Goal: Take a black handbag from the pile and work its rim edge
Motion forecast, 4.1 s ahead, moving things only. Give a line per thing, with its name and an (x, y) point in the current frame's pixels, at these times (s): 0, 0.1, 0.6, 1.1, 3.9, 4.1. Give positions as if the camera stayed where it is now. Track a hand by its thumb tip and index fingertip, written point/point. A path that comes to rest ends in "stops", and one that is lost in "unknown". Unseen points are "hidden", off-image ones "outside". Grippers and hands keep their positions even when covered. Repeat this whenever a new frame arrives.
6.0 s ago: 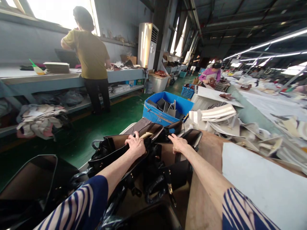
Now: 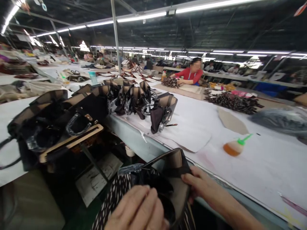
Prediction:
black handbag with tan interior: (161, 188) (155, 193) (170, 164) (184, 191) (168, 199) (170, 195)
left hand: (142, 202)/(152, 191) (123, 186)/(131, 166) (138, 171)/(150, 151) (159, 197)/(163, 172) (144, 208)/(148, 208) (147, 180)/(151, 181)
right hand: (180, 176)/(180, 181) (177, 175)/(179, 180) (183, 143)/(185, 144) (184, 155)/(178, 143) (196, 193)/(183, 183) (198, 188)/(185, 174)

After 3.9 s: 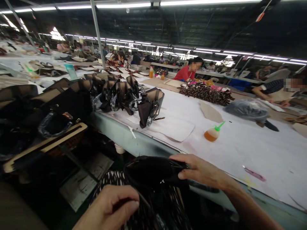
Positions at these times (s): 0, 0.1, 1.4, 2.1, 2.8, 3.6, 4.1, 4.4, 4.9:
black handbag with tan interior: (157, 185) (159, 181) (169, 175) (171, 174) (169, 173) (170, 173) (170, 173) (169, 171) (166, 173)
left hand: (134, 197)/(138, 196) (137, 171)/(140, 171) (150, 161)/(155, 147) (157, 157)/(158, 160) (161, 160)/(159, 160) (168, 155)/(165, 158) (168, 156)/(168, 160) (167, 156)/(168, 158) (155, 162)/(154, 148)
right hand: (181, 176)/(171, 169) (183, 171)/(173, 161) (189, 166)/(179, 155) (187, 164)/(181, 151) (183, 158)/(185, 165) (182, 155)/(184, 163) (178, 155)/(178, 161) (177, 153)/(179, 161) (173, 151)/(181, 160)

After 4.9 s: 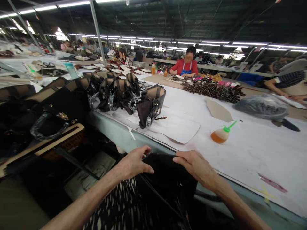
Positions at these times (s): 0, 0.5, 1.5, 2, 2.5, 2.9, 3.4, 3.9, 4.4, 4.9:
black handbag with tan interior: (166, 184) (167, 189) (166, 194) (171, 186) (153, 191) (173, 201) (171, 205) (165, 205) (166, 205) (175, 203)
left hand: (153, 171)/(152, 153) (154, 161)/(157, 162) (160, 166)/(164, 170) (154, 165)/(140, 141) (124, 161)/(140, 151) (150, 167)/(156, 166) (155, 165)/(162, 167) (150, 173)/(159, 160) (152, 173)/(153, 180) (150, 169)/(157, 169)
right hand: (174, 158)/(183, 168) (174, 162)/(185, 172) (167, 166)/(166, 165) (161, 151)/(163, 155) (159, 156)/(162, 162) (174, 168)/(175, 169) (168, 167)/(161, 161) (164, 170)/(159, 172) (166, 171)/(163, 178) (169, 171)/(169, 170)

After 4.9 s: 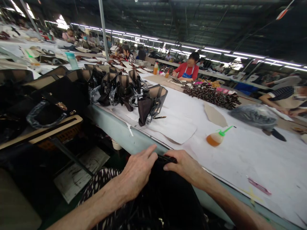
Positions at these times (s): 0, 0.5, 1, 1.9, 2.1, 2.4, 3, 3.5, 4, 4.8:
black handbag with tan interior: (170, 197) (170, 195) (170, 192) (172, 185) (171, 184) (168, 183) (168, 184) (158, 183) (147, 179) (153, 195)
left hand: (148, 164)/(155, 165) (158, 162)/(164, 164) (158, 154)/(158, 159) (157, 151)/(157, 154) (155, 151)/(157, 151) (152, 151)/(157, 146) (154, 149)/(161, 151) (132, 162)/(135, 155) (125, 156)/(127, 153) (130, 165)/(136, 162)
right hand: (167, 167)/(166, 166) (165, 164)/(166, 164) (170, 159)/(174, 165) (166, 152)/(170, 160) (164, 150)/(169, 159) (164, 150)/(169, 159) (159, 151)/(157, 150) (154, 141)/(154, 147) (155, 139)/(157, 143) (171, 170)/(178, 179)

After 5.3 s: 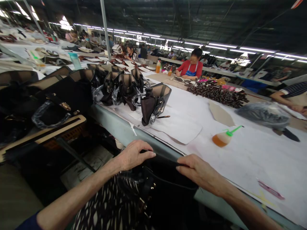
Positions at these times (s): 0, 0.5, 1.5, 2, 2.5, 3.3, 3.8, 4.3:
left hand: (156, 155)/(155, 156) (166, 162)/(167, 165) (176, 165)/(177, 169) (174, 170)/(173, 172) (170, 169)/(168, 171) (161, 161)/(158, 166) (162, 162)/(160, 167) (162, 156)/(159, 165)
right hand: (179, 169)/(187, 177) (181, 172)/(186, 177) (179, 175)/(185, 178) (176, 176)/(186, 181) (174, 173)/(181, 180) (171, 166)/(173, 172) (170, 166)/(178, 172) (167, 166)/(172, 173)

